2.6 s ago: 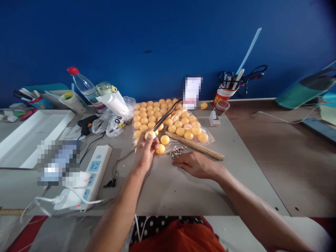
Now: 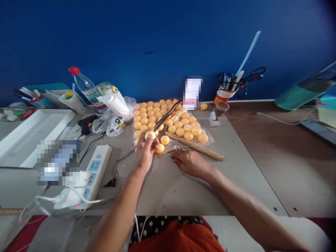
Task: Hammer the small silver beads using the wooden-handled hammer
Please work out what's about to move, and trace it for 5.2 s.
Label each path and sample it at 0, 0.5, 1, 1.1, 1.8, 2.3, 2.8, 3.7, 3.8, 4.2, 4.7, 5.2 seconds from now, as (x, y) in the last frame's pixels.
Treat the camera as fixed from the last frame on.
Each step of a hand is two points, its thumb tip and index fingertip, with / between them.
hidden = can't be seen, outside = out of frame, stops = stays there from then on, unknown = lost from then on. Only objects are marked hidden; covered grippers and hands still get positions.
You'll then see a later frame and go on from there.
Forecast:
orange ball studded with silver beads: (150, 136) (152, 136) (160, 141) (162, 146) (173, 152) (176, 152) (175, 155) (177, 150) (177, 149) (170, 147) (161, 144) (160, 147)
left hand: (152, 134)/(153, 132) (153, 135)/(154, 132) (158, 143)/(165, 138) (161, 147)/(169, 142) (179, 158)/(180, 148) (181, 162)/(180, 147) (181, 160)/(181, 151) (178, 155)/(177, 143) (177, 153)/(176, 142) (173, 148)/(170, 143) (168, 145)/(165, 141) (169, 148)/(167, 146)
right hand: (176, 160)/(172, 160) (179, 152)/(174, 153) (188, 144)/(182, 144) (189, 143)/(183, 144) (178, 155)/(174, 146) (177, 153)/(175, 142) (174, 156)/(171, 150) (177, 152)/(172, 146) (176, 154)/(173, 143) (182, 151)/(179, 139) (188, 143)/(186, 142) (192, 147)/(188, 144)

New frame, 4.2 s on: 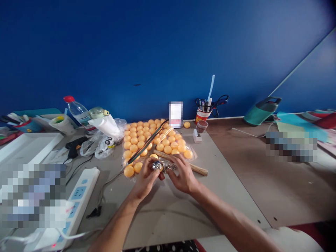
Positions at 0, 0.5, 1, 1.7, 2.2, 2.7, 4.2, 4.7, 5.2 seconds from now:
wooden-handled hammer: (178, 160) (178, 161) (178, 161) (178, 159) (174, 152) (172, 163) (169, 162) (169, 163) (171, 160)
orange ball studded with silver beads: (157, 167) (149, 164) (149, 167) (147, 169) (144, 167) (140, 163) (136, 159) (138, 161) (139, 160)
left hand: (160, 168)/(158, 162) (155, 164)/(154, 160) (157, 168)/(155, 165) (156, 167)/(154, 169) (153, 164)/(151, 168) (149, 160)/(143, 155) (145, 157)/(137, 151) (146, 159)/(139, 154) (148, 160)/(139, 154)
right hand: (169, 169)/(165, 158) (176, 161)/(174, 159) (180, 164)/(177, 161) (179, 160)/(176, 157) (177, 157)/(174, 153) (173, 165)/(171, 165) (172, 164)/(170, 165) (172, 163)/(172, 168) (173, 163)/(174, 169)

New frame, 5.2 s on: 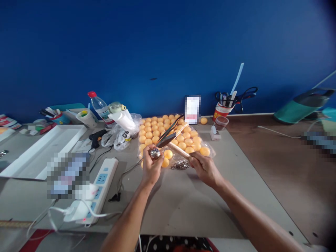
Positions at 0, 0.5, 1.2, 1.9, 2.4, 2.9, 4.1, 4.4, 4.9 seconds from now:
wooden-handled hammer: (187, 155) (186, 156) (186, 154) (193, 153) (192, 154) (190, 153) (189, 157) (188, 158) (191, 153)
orange ball studded with silver beads: (155, 153) (156, 155) (153, 152) (169, 159) (169, 162) (169, 161) (156, 151) stops
left hand: (163, 154)/(154, 148) (164, 157)/(155, 148) (160, 152)/(154, 146) (171, 162)/(171, 151) (169, 163)/(171, 158) (170, 164)/(171, 155) (164, 154)/(159, 145) (164, 153)/(157, 145) (162, 151)/(155, 146)
right hand: (189, 159)/(190, 165) (189, 158)/(192, 166) (190, 156)/(192, 165) (192, 154)/(191, 153) (191, 154)/(189, 150) (191, 155)/(188, 151) (192, 159)/(189, 159) (192, 159)/(188, 159) (194, 155)/(193, 161)

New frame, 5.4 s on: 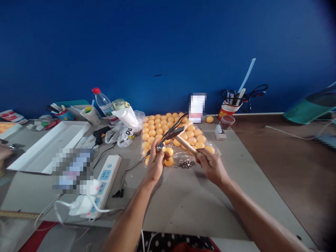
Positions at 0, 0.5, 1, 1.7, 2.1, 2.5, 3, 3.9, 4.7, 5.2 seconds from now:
right hand: (198, 154)/(198, 162) (197, 156)/(196, 161) (197, 157)/(194, 159) (198, 157)/(194, 156) (199, 155)/(195, 158) (199, 153)/(199, 161) (197, 155)/(194, 159) stops

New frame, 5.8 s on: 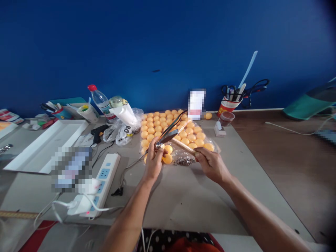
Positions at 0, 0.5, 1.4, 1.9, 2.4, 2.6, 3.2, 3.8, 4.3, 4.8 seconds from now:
right hand: (196, 154)/(192, 154) (196, 155)/(192, 154) (197, 152)/(194, 155) (196, 154)/(192, 154) (195, 154)/(193, 158) (194, 155)/(194, 160) (197, 153)/(197, 160) (196, 153)/(198, 161) (195, 155)/(195, 161) (193, 156)/(193, 161)

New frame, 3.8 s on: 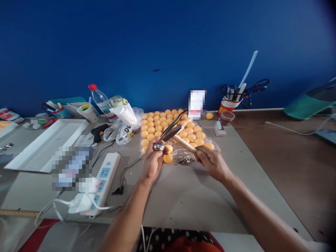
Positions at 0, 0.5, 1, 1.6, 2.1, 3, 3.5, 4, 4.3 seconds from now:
wooden-handled hammer: (195, 150) (192, 154) stops
left hand: (163, 151)/(159, 139) (155, 142)/(160, 143) (155, 142)/(157, 145) (157, 143)/(158, 145) (157, 143)/(157, 145) (157, 143)/(157, 145) (153, 141)/(156, 144) (155, 143)/(156, 138) (157, 146)/(156, 136)
right hand: (197, 153)/(198, 161) (195, 154)/(195, 160) (193, 156)/(193, 160) (193, 155)/(194, 162) (193, 155)/(193, 161) (193, 155)/(194, 161) (193, 155)/(192, 159) (194, 155)/(191, 156) (194, 155)/(193, 159)

